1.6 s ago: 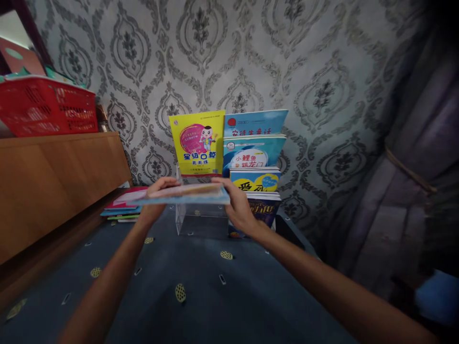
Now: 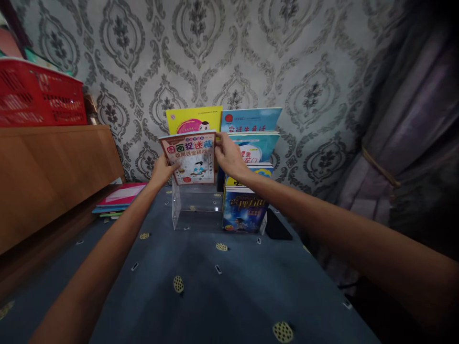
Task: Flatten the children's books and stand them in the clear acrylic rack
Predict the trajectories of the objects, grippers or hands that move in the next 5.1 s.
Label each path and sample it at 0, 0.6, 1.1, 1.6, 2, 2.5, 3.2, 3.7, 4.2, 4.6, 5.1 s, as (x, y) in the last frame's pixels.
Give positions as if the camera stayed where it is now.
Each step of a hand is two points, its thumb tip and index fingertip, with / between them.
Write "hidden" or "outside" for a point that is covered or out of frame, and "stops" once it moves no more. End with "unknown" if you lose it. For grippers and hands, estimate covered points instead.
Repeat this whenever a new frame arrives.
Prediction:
left hand: (181, 164)/(177, 154) (179, 159)/(177, 157) (179, 157)/(176, 156) (178, 161)/(175, 157) (176, 162)/(173, 158) (177, 161)/(175, 156) (174, 154)/(175, 157) (174, 152)/(175, 158) (173, 153)/(175, 158) (173, 158)/(176, 162) (174, 160)/(174, 164)
right hand: (216, 147)/(209, 136) (218, 162)/(204, 151) (200, 193)/(191, 182) (203, 191)/(196, 182) (200, 189)/(198, 172) (200, 184)/(204, 163) (202, 184)/(205, 165) (202, 195)/(195, 178) (201, 240)/(189, 226) (206, 249)/(195, 236) (208, 248)/(199, 236)

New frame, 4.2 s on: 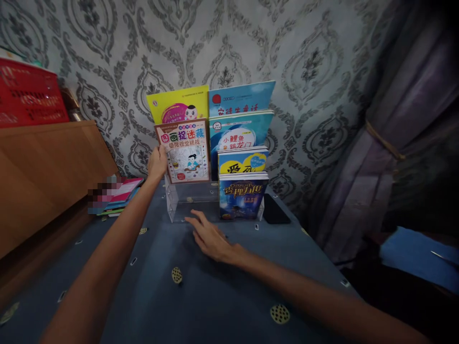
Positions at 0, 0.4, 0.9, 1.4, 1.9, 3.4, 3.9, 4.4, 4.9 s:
left hand: (161, 145)/(165, 150) (161, 150)/(165, 154) (163, 153)/(164, 156) (166, 157)/(166, 161) (169, 153)/(169, 156) (165, 164)/(165, 156) (133, 197)/(130, 189) (130, 202)/(126, 197) (119, 207)/(124, 203)
right hand: (196, 232)/(184, 219) (203, 240)/(191, 227) (205, 238)/(195, 228) (206, 238)/(196, 228) (206, 239)/(195, 230) (205, 238)/(196, 231) (205, 238)/(195, 233) stops

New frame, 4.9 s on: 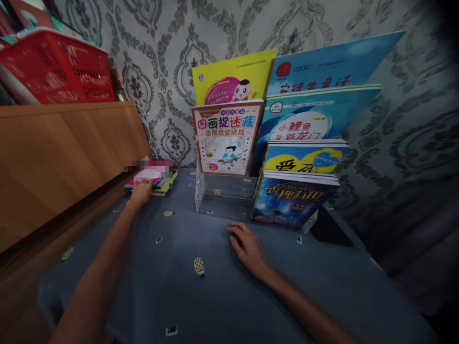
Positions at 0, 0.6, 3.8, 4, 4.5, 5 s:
pink picture book: (146, 177) (147, 189) (159, 231) (167, 235) (208, 260) (259, 280)
left hand: (150, 188)/(154, 184) (160, 200)/(157, 200) (159, 217)/(143, 221) (161, 222)/(145, 227) (188, 248)/(173, 250) (215, 259)/(201, 255)
right hand: (232, 237)/(222, 231) (232, 237)/(221, 233) (273, 250)/(260, 248) (276, 249)/(264, 248) (279, 249)/(265, 246) (277, 257)/(268, 255)

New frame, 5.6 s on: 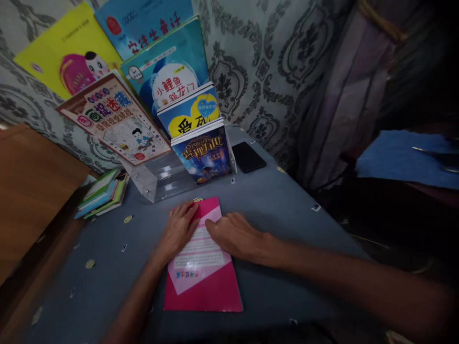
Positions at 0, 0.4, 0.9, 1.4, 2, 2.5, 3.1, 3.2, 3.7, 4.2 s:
pink picture book: (201, 256) (200, 252) (200, 254) (200, 256) (201, 256) (201, 254) (199, 253) (200, 252) (202, 247) (202, 238)
left hand: (196, 219)/(200, 205) (178, 216)/(181, 207) (178, 219)/(181, 212) (181, 227)/(188, 212) (182, 226)/(190, 211) (182, 226)/(190, 210) (202, 228)/(206, 215) (209, 234)/(214, 218) (216, 233)/(218, 216) (218, 226)/(224, 216)
right hand: (215, 228)/(212, 231) (214, 218)/(213, 220) (211, 213)/(211, 214) (194, 229)/(186, 215) (201, 225)/(193, 214) (210, 210)/(206, 207) (213, 203)/(209, 207) (214, 203)/(208, 206) (214, 201)/(206, 202) (215, 201)/(207, 202)

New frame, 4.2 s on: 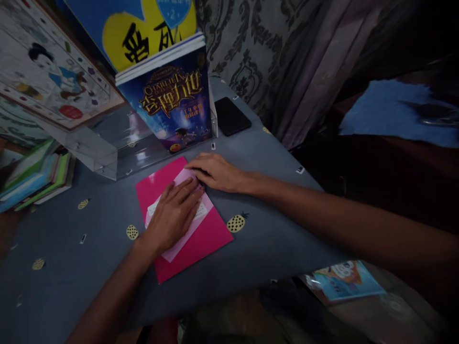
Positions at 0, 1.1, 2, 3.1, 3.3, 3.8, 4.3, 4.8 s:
pink picture book: (181, 216) (180, 207) (182, 213) (185, 215) (184, 217) (182, 214) (180, 214) (175, 207)
left hand: (198, 201)/(205, 187) (221, 249)/(232, 241) (195, 197)/(195, 176) (172, 188)/(173, 188) (172, 187)/(174, 187) (197, 240)/(191, 209) (189, 242)/(195, 219) (147, 233)/(159, 225)
right hand: (193, 171)/(184, 173) (192, 178)/(187, 176) (192, 171)/(181, 171) (186, 201)/(174, 185) (193, 192)/(182, 180) (198, 183)/(188, 178) (197, 183)/(187, 178) (202, 148)/(189, 168)

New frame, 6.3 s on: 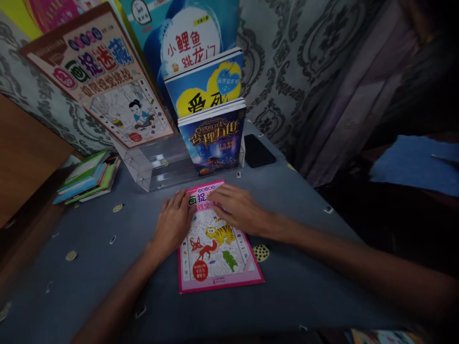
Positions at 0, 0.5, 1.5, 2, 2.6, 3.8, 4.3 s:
pink picture book: (214, 235) (216, 237) (213, 236) (213, 235) (211, 233) (210, 224) (209, 217)
left hand: (192, 206)/(191, 194) (194, 206)/(192, 195) (230, 227)/(237, 210) (231, 228)/(237, 213) (231, 233)/(238, 223) (243, 270)/(251, 252) (237, 259)/(250, 253)
right hand: (211, 206)/(206, 204) (197, 216)/(192, 199) (226, 193)/(214, 187) (230, 198)/(216, 193) (234, 213)/(221, 205) (237, 224)/(222, 205) (240, 230)/(224, 206)

